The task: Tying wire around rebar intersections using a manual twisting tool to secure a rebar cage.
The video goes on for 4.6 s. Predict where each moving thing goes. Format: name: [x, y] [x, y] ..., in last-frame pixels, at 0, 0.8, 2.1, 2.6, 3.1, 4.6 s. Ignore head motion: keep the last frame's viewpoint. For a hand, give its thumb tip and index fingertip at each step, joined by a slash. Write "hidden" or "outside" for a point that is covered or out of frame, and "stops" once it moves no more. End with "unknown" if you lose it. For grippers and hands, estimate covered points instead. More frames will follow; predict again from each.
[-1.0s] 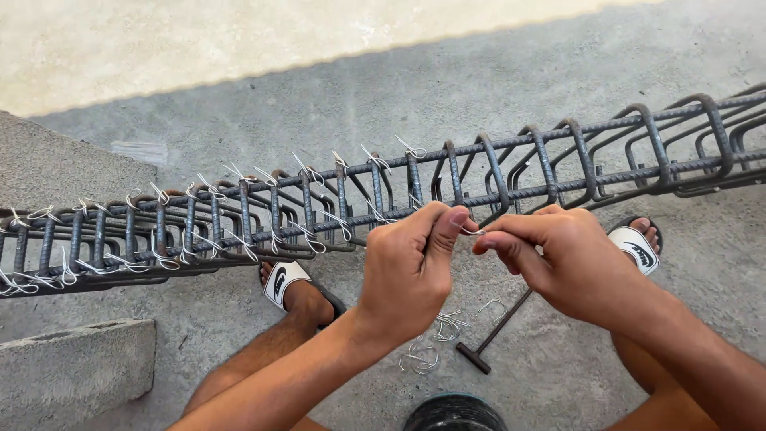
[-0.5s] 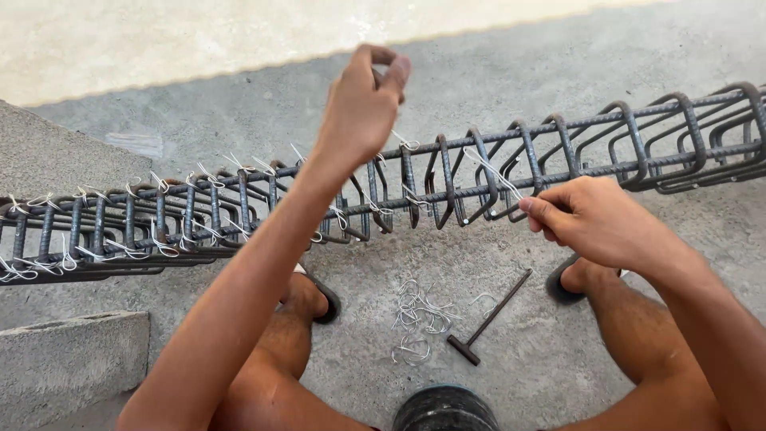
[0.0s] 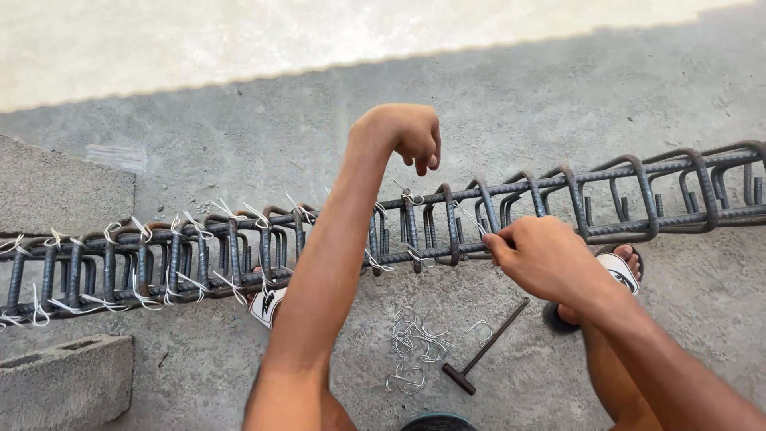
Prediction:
short silver tie wire: [470, 218] [457, 200] hidden hidden [484, 189] hidden
T-handled metal twisting tool: [487, 345] [487, 345] [487, 345] [487, 345] [487, 345] [512, 387]
left hand: [427, 161]/[434, 168] [431, 181]/[438, 181] [463, 201]/[454, 188] [457, 213]/[460, 210] [460, 201]/[455, 199] [463, 196]/[470, 199]
right hand: [493, 244]/[507, 275] [474, 219]/[483, 249] [480, 212]/[485, 242] [480, 200]/[482, 228] [511, 186]/[515, 227] [502, 398]/[486, 393]

